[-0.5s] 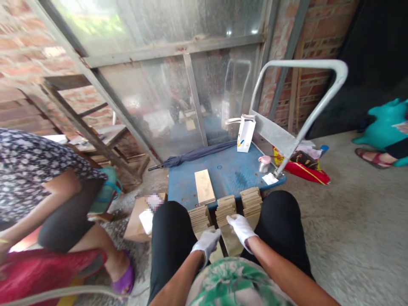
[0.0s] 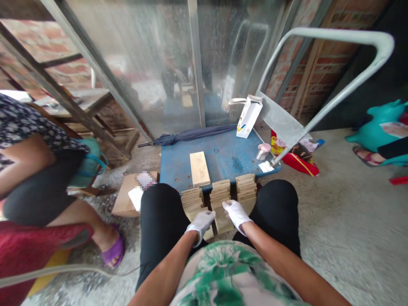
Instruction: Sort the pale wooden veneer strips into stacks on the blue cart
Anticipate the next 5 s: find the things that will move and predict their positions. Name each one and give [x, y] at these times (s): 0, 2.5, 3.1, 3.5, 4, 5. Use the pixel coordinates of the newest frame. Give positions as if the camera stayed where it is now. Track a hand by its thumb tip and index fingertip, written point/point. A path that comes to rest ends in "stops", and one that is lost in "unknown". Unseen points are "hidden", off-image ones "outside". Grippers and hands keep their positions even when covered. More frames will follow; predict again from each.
pale wooden veneer strip: hidden [195, 217] [211, 205] [212, 199] [204, 191] hidden
left hand: [217, 211]/[216, 218] [205, 215]/[202, 213] [207, 195]/[207, 194] [211, 192]/[211, 194] [205, 189]/[205, 192] [189, 180]/[192, 183]
right hand: [221, 203]/[222, 208] [208, 223]/[207, 224] [215, 193]/[214, 196] [222, 171]/[221, 177] [201, 213]/[216, 189] unknown

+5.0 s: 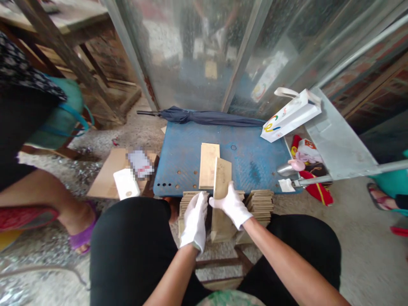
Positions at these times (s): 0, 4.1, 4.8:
pale wooden veneer strip: hidden [235, 203] [247, 188]
left hand: [206, 193]/[206, 192] [227, 228]/[211, 208] [246, 208]/[222, 183]

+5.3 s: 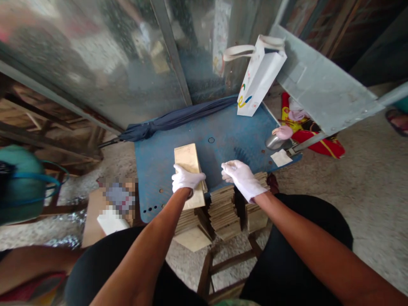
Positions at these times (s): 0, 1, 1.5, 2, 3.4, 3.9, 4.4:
pale wooden veneer strip: [191, 186] [191, 167] stops
left hand: [205, 176]/[174, 166] [201, 167]/[173, 160] unknown
right hand: [222, 165]/[224, 167] [217, 171]/[218, 172] [215, 170]/[219, 172] [216, 174]/[220, 176] [218, 177]/[222, 181] [215, 230]/[214, 215] [200, 240]/[206, 241]

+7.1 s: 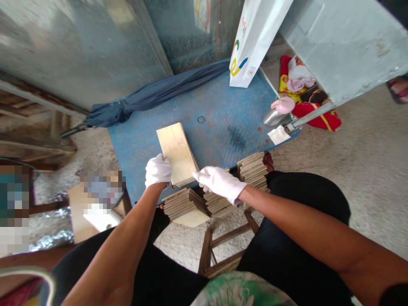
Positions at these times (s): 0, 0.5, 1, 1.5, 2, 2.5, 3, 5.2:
pale wooden veneer strip: [192, 218] [192, 218] [197, 219] [199, 219] [198, 218] [198, 218] [198, 219] [178, 199]
left hand: [166, 158]/[168, 161] [183, 204]/[181, 211] [193, 226]/[188, 214] [194, 226]/[186, 211] [193, 225]/[187, 212] [195, 225]/[191, 214] [197, 230]/[192, 218] unknown
right hand: [191, 175]/[203, 185] [193, 170]/[205, 180] [199, 170]/[212, 179] [197, 172]/[210, 182] [198, 175]/[210, 184] [198, 174]/[210, 184] [198, 176]/[210, 184] [177, 232]/[176, 183]

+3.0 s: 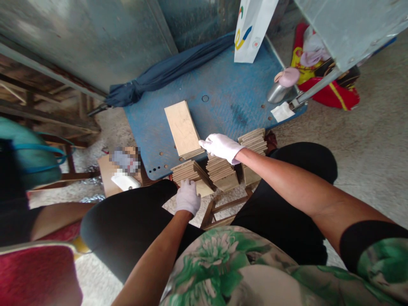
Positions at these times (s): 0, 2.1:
pale wooden veneer strip: [201, 188] [181, 165]
right hand: [197, 143]/[208, 152] [180, 187]/[178, 147]

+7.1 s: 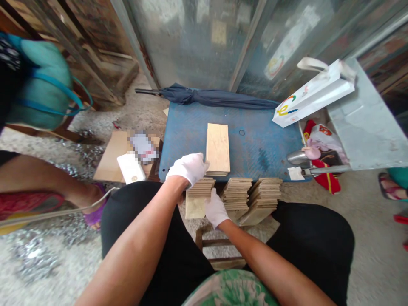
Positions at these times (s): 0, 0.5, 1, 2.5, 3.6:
pale wooden veneer strip: [197, 207] [199, 208] [198, 213] [227, 170] [200, 141]
left hand: [208, 162]/[202, 164] [208, 162]/[201, 164] [210, 165]/[203, 168] [221, 150]/[219, 163] [219, 174]/[216, 177]

